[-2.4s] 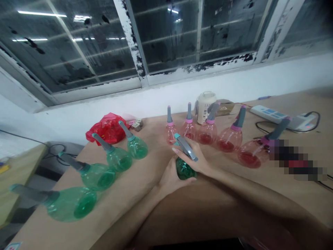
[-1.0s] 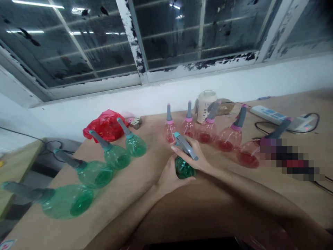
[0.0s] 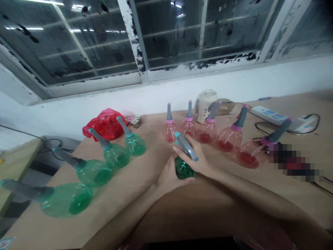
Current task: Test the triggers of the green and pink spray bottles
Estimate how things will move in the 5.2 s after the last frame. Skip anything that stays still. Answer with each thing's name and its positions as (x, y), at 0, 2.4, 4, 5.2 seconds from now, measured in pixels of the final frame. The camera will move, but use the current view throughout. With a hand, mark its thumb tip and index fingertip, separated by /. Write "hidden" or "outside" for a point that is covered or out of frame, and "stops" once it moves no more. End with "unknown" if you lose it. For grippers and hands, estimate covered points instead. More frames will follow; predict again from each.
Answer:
green spray bottle: (185, 162) (184, 161) (152, 134) (152, 134)
pink spray bottle: (170, 128) (170, 128) (170, 128) (174, 149)
left hand: (193, 179)/(183, 152) (192, 178)/(181, 150) (159, 166)/(159, 161) (164, 167)/(163, 163)

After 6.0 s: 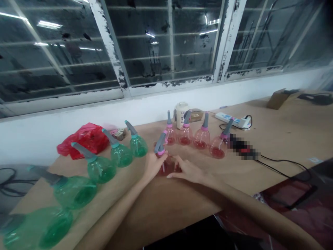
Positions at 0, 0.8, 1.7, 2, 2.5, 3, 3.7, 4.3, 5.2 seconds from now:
left hand: (166, 151)/(166, 145) (165, 147)/(166, 144) (170, 148)/(167, 150) (172, 147)/(172, 145) (171, 148)/(170, 147) (171, 147)/(172, 146) (168, 145)/(166, 149) (168, 145)/(168, 147) (172, 147)/(172, 151)
right hand: (169, 178)/(172, 164) (163, 179)/(162, 156) (164, 183)/(163, 157) (165, 181)/(164, 157) (165, 182)/(163, 157) (166, 182)/(163, 157) (174, 166)/(168, 156) (172, 158)/(168, 156) (173, 161)/(169, 157)

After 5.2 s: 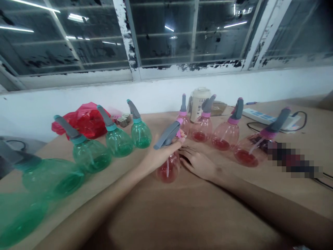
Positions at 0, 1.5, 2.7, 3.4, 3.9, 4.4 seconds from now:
pink spray bottle: (169, 160) (167, 161) (167, 160) (167, 159) (166, 157) (167, 149)
left hand: (184, 139)/(182, 144) (179, 138)/(179, 139) (176, 136)/(178, 137) (175, 138)/(176, 137) (174, 134)/(173, 130) (171, 131)/(168, 116)

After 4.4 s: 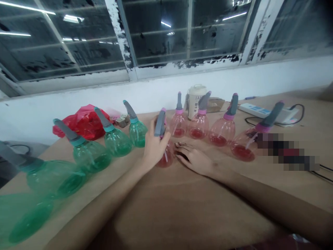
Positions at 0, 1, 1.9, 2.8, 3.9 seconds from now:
pink spray bottle: (163, 147) (160, 125) (161, 124) (161, 121) (161, 121)
pink spray bottle: (178, 121) (178, 121) (178, 121) (178, 121) (173, 162)
left hand: (167, 130)/(164, 115) (163, 107)/(155, 98) (162, 118)/(152, 101) (180, 117)/(173, 104) (177, 159)/(161, 136)
right hand: (179, 156)/(174, 150) (179, 155)/(177, 149) (179, 154)/(177, 147) (179, 154)/(177, 147) (181, 190)/(175, 149)

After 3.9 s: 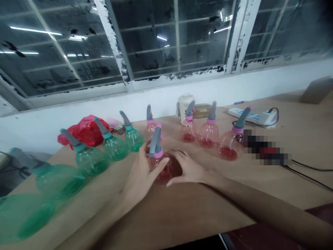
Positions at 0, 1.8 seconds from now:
left hand: (164, 160)/(150, 141) (165, 147)/(168, 145)
right hand: (169, 188)/(166, 153) (176, 161)/(173, 153)

